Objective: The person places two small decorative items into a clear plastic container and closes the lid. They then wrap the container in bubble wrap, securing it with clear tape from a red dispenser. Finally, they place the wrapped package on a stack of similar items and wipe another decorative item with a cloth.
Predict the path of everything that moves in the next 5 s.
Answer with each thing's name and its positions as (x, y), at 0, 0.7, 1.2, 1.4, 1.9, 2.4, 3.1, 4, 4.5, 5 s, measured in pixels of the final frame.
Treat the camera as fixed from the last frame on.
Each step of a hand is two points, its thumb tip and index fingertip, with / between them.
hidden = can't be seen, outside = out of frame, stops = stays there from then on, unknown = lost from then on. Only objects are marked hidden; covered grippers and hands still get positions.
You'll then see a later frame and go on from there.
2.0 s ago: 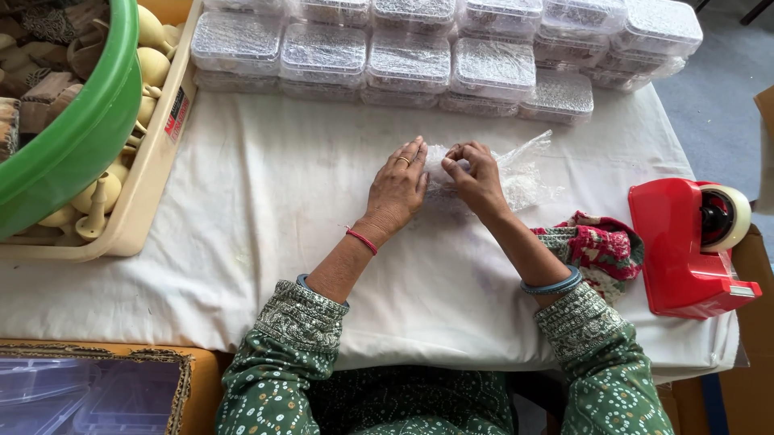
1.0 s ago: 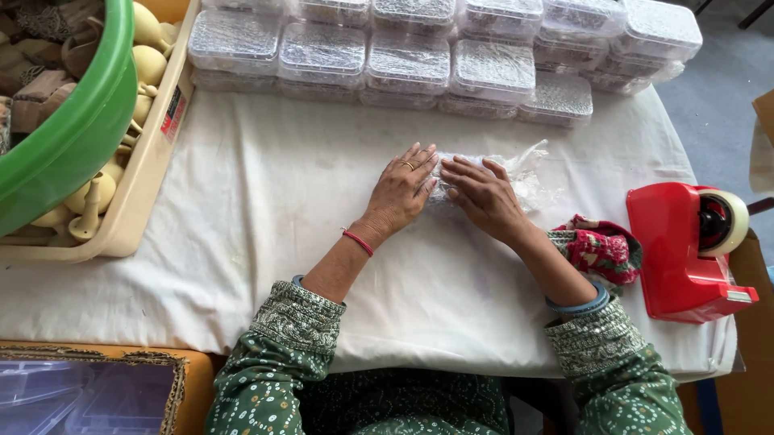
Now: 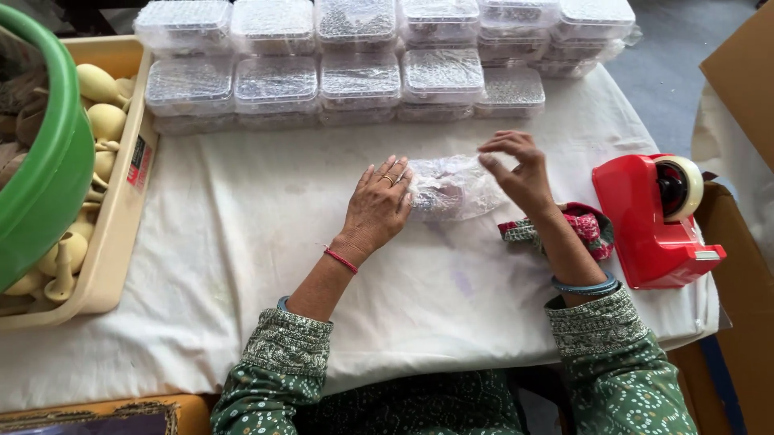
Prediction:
left hand: (409, 195)/(409, 172) (415, 193)/(445, 160) (421, 197)/(448, 179) (422, 198)/(447, 179) (423, 196)/(446, 180) (422, 196)/(446, 178) (423, 196)/(446, 179) (446, 204)/(445, 183) stops
right hand: (479, 160)/(480, 151) (455, 183)/(452, 175) (491, 167)/(486, 155) (485, 168)/(484, 147) (496, 184)/(496, 176) (473, 198)/(475, 195) (472, 202)/(479, 193) (476, 202)/(496, 181) (480, 187)/(490, 173) (470, 172)/(486, 167)

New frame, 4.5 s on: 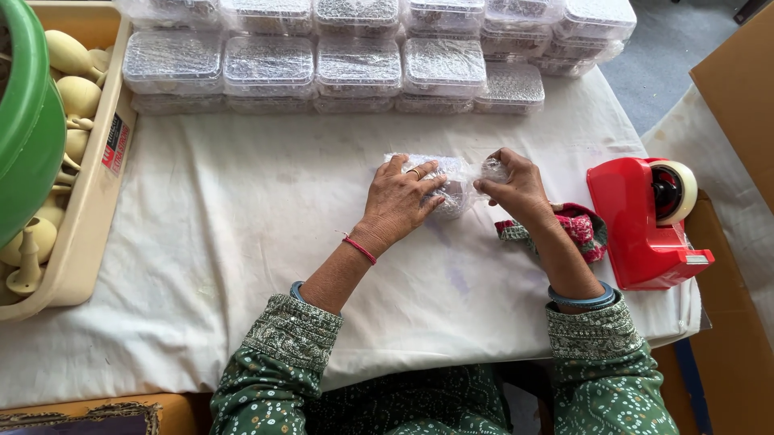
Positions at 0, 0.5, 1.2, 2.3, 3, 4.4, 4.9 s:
left hand: (443, 201)/(441, 178) (442, 201)/(440, 178) (440, 203)/(457, 186) (424, 192)/(418, 185) (406, 174)/(401, 140) (410, 190)/(411, 167) (416, 196)/(411, 169)
right hand: (475, 183)/(485, 169) (466, 168)/(481, 163) (468, 182)/(473, 173) (463, 177)/(459, 166) (432, 195)/(424, 175) (423, 185)/(425, 175) (423, 217)/(422, 179)

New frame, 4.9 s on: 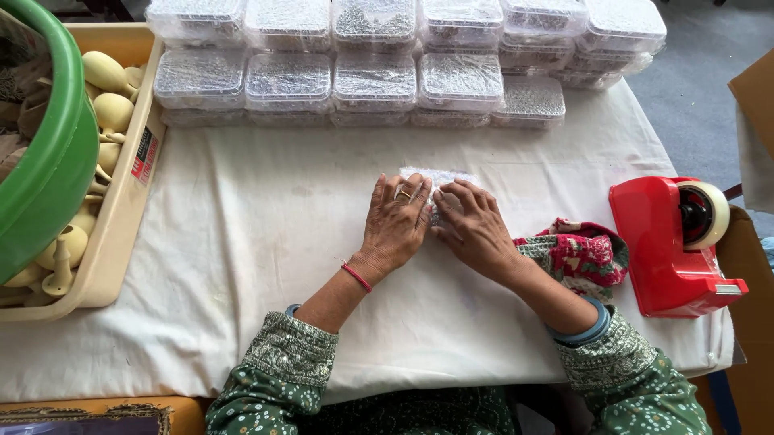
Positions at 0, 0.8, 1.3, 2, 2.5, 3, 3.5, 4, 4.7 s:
left hand: (429, 209)/(426, 181) (434, 204)/(432, 186) (430, 201)/(420, 173) (429, 201)/(429, 184) (431, 201)/(433, 178) (432, 204)/(419, 166) (433, 206)/(427, 186) stops
right hand: (436, 229)/(437, 192) (470, 199)/(465, 180) (449, 210)/(442, 194) (452, 212)/(441, 193) (450, 209)/(440, 191) (448, 209)/(439, 191) (448, 208)/(440, 190) (446, 209)/(438, 192) (440, 183)/(440, 177)

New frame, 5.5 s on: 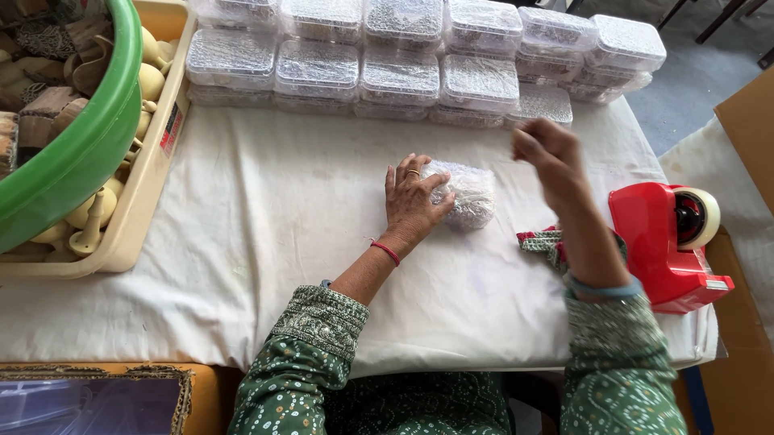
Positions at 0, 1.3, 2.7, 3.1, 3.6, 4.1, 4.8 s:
strip of clear tape: hidden (695, 256) (710, 325) (526, 224) (443, 180) (447, 185) (454, 189)
right hand: (518, 140)/(517, 142) (706, 267)/(698, 264) (713, 325)/(714, 325) (532, 229)/(533, 225) (445, 180)/(464, 182) (450, 183)/(466, 183) (459, 190)/(477, 177)

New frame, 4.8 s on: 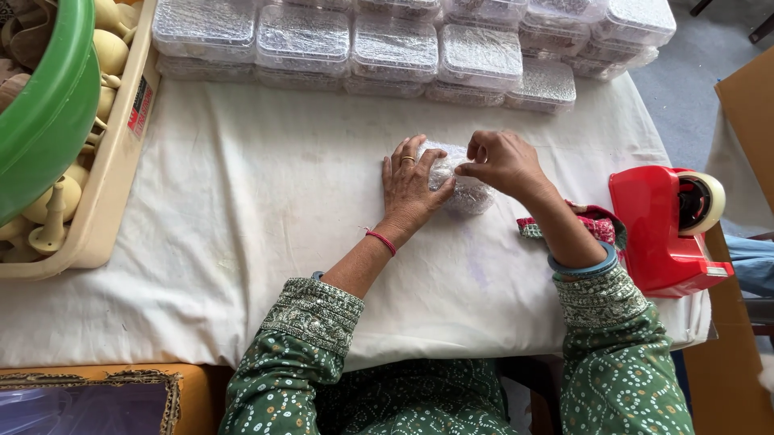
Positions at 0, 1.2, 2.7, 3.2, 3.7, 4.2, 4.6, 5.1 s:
strip of clear tape: hidden hidden (697, 241) (718, 264) (708, 286) (605, 226) (459, 152) (447, 155)
right hand: (457, 172)/(476, 158) (483, 166)/(479, 149) (708, 251)/(703, 251) (732, 277)/(726, 277) (713, 293)/(712, 290) (612, 234)/(610, 229) (460, 151)/(469, 156) (450, 153)/(464, 157)

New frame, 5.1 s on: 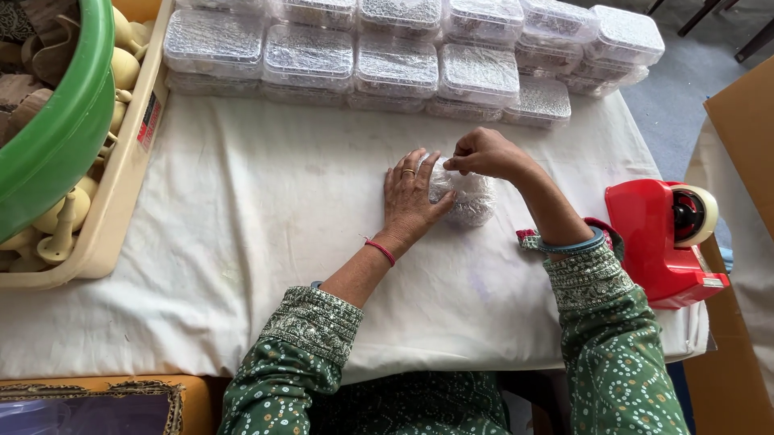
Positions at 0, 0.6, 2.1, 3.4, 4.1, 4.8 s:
bubble-wrapped clear plastic container: (455, 190) (455, 190) (467, 172) (456, 181) (465, 174) (466, 178)
left hand: (455, 196)/(438, 155) (456, 197)/(444, 165) (419, 151)/(418, 140) (427, 169)/(418, 150) (447, 170)/(443, 167) (446, 173)/(446, 170)
right hand: (445, 164)/(458, 168) (460, 168)/(465, 161) (497, 185)/(508, 158) (494, 188)/(489, 170) (507, 178)/(491, 173) (500, 182)/(492, 186)

